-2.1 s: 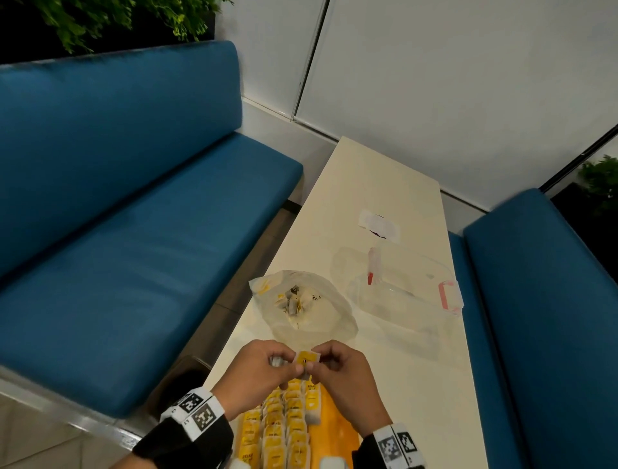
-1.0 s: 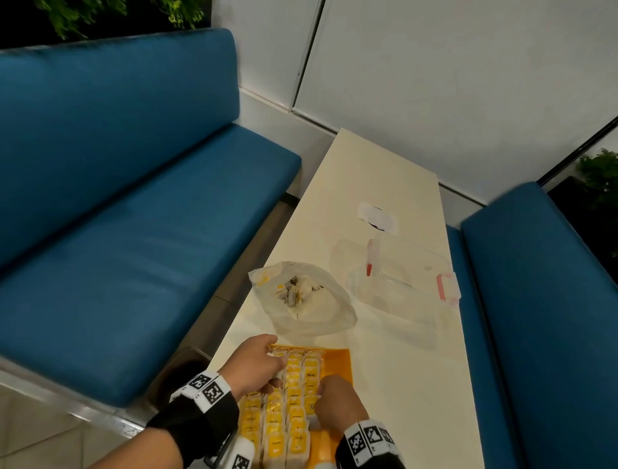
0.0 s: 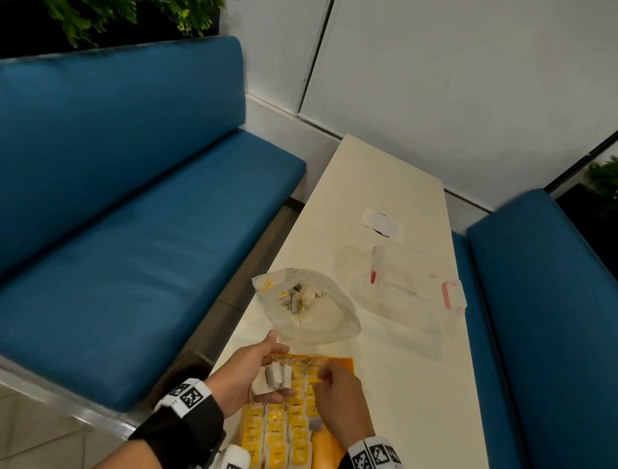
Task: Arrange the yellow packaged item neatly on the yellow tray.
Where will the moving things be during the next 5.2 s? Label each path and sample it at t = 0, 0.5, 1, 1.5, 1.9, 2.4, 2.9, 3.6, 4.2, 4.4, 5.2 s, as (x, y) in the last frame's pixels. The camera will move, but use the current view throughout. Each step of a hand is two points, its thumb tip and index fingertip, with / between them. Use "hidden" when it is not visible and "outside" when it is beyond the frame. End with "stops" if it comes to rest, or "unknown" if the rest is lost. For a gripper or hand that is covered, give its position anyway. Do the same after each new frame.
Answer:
yellow-label tea bag: hidden (276, 369) (300, 351) (322, 371) (321, 424) (313, 428) (310, 430) (311, 426) (313, 421) (313, 421) hidden
yellow-label tea bag: hidden hidden hidden hidden hidden hidden hidden (279, 372) (312, 352) (314, 352) (316, 438)
left hand: (278, 332)/(291, 352) (276, 325)/(302, 353) (295, 358)/(296, 359) (290, 359)/(295, 343) (289, 366)/(284, 343) (288, 365)/(287, 345) (290, 366)/(291, 349) (282, 330)/(302, 351) (305, 358)/(304, 358) (307, 360)/(304, 360) (292, 350)/(287, 344)
right hand: (321, 382)/(317, 377) (271, 381)/(266, 370) (307, 353)/(306, 355) (328, 368)/(327, 372) (332, 418)/(321, 413) (321, 419)/(324, 406) (322, 410)/(320, 409) (284, 385)/(277, 378) (316, 355)/(319, 355) (317, 355)/(322, 354) (328, 423)/(322, 420)

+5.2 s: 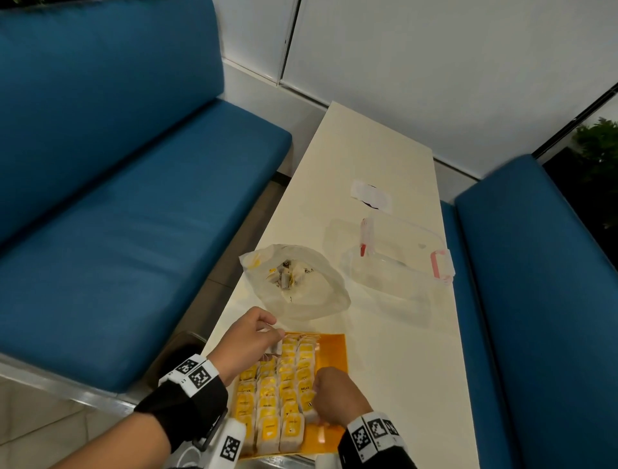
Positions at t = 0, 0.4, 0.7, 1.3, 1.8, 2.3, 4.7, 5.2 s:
translucent plastic bag: (296, 280) (296, 280) (296, 280) (296, 280) (296, 280) (296, 280) (290, 268) (291, 265)
yellow-label tea bag: (275, 346) (276, 346) (273, 344) (276, 338) (304, 336) (314, 421) hidden hidden
left hand: (283, 327)/(278, 321) (282, 328)/(279, 322) (277, 319)/(280, 326) (281, 305)/(296, 327) (296, 334)/(297, 334) (252, 336)/(254, 320) unknown
right hand: (321, 393)/(315, 391) (316, 399)/(318, 381) (315, 391)/(315, 378) (280, 343)/(269, 333) (310, 335)/(313, 335) (330, 403)/(317, 402) (318, 291)/(320, 297) (319, 285)/(321, 291)

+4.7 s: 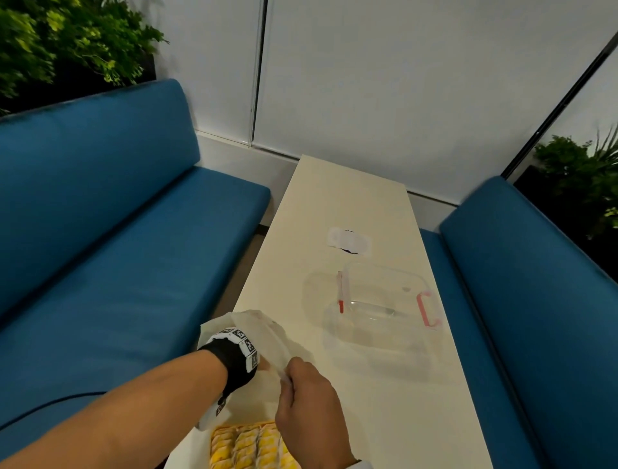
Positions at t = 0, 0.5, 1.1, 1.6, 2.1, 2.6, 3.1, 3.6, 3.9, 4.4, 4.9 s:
translucent plastic bag: (259, 343) (260, 340) (275, 324) (292, 339) (278, 340) stops
bunch of yellow-label tea bags: hidden hidden hidden (296, 324) (268, 366) (242, 397) (227, 431) (232, 454) (234, 454) (212, 438) (240, 420)
yellow-label tea bag: hidden hidden hidden hidden hidden hidden hidden (251, 418) (257, 413) (280, 407) (275, 424)
right hand: (285, 373)/(287, 381) (285, 366)/(288, 373) (304, 353)/(306, 362) (327, 345)/(327, 354) (298, 368)/(309, 344) (243, 417)/(253, 388) (272, 398)/(270, 389) (263, 419)/(260, 403) (271, 409)/(270, 390) (297, 390)/(271, 393) (288, 405)/(274, 395)

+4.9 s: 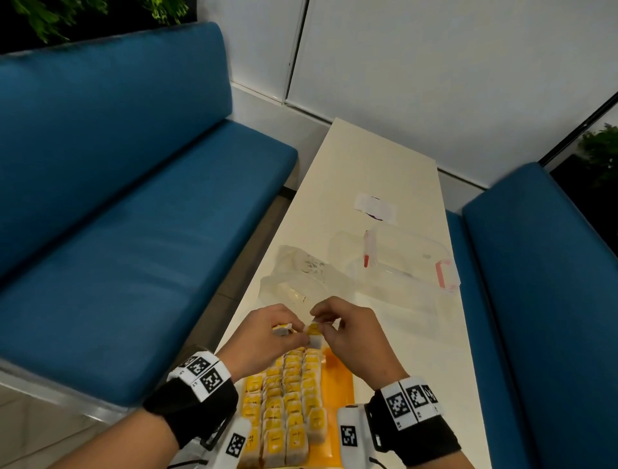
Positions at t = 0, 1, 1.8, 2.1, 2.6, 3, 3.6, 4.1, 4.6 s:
bunch of yellow-label tea bags: (282, 330) (242, 345) (242, 346) (238, 336) (284, 354) (284, 353) (285, 330) (297, 335) hidden
yellow-label tea bag: (314, 334) (319, 437) (312, 433) (313, 430) (314, 422) stops
yellow-label tea bag: hidden hidden hidden hidden hidden (292, 349) (316, 332) (310, 332) (308, 338)
left hand: (310, 336)/(308, 333) (255, 345)/(255, 333) (255, 343)/(261, 337) (257, 336)/(256, 326) (301, 374)/(306, 356) (309, 378)/(311, 349) (309, 343)/(306, 325) (321, 338)/(319, 327) (310, 339)/(313, 337)
right hand: (322, 325)/(312, 315) (332, 425)/(320, 425) (328, 424)/(322, 410) (328, 417)/(323, 404) (288, 353)/(286, 350) (290, 349)/(292, 348) (326, 325)/(322, 312) (317, 324)/(312, 320) (311, 337)/(314, 326)

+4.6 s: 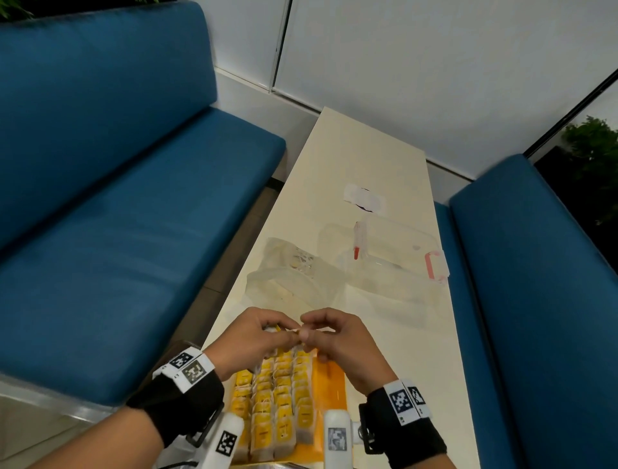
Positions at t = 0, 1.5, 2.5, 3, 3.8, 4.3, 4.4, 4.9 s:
bunch of yellow-label tea bags: hidden (231, 334) (232, 335) (239, 358) (258, 363) (271, 341) (271, 343) (233, 337)
yellow-label tea bag: (298, 334) (305, 432) stops
yellow-label tea bag: hidden hidden hidden hidden (283, 350) (299, 342) (299, 345) (316, 412)
left hand: (300, 335)/(303, 332) (245, 333)/(247, 332) (245, 332)/(248, 331) (251, 307)/(268, 316) (289, 329)/(292, 350) (296, 345)/(294, 350) (297, 348)/(297, 349) (262, 340)/(257, 323)
right hand: (301, 332)/(304, 321) (315, 430)/(307, 415) (317, 420)/(313, 398) (309, 371)/(303, 360) (297, 341)/(288, 334) (309, 337)/(310, 337) (303, 341)/(307, 341) (325, 397)/(326, 392)

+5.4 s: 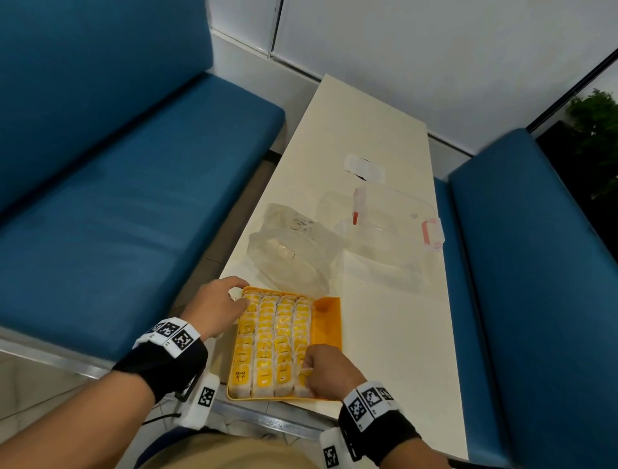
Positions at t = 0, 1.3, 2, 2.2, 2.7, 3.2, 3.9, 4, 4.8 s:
bunch of yellow-label tea bags: hidden (257, 312) (255, 309) (246, 309) hidden hidden hidden hidden (225, 303)
yellow-label tea bag: hidden hidden (291, 297) (300, 302) (299, 299) (314, 313) (312, 318) (312, 317) (317, 315)
left hand: (248, 295)/(252, 287) (268, 283)/(283, 294) (270, 268)/(283, 289) (264, 267)/(275, 278) (298, 303)/(299, 298) (256, 286)/(254, 274) (240, 300)/(248, 300) (240, 299)/(248, 300) (230, 251)/(248, 267)
right hand: (317, 377)/(308, 372) (294, 320)/(292, 299) (300, 305)/(289, 284) (305, 307)/(297, 292) (304, 301)/(308, 299) (319, 307)/(316, 310) (316, 315)/(318, 317) (316, 316)/(318, 317) (318, 313)/(323, 310)

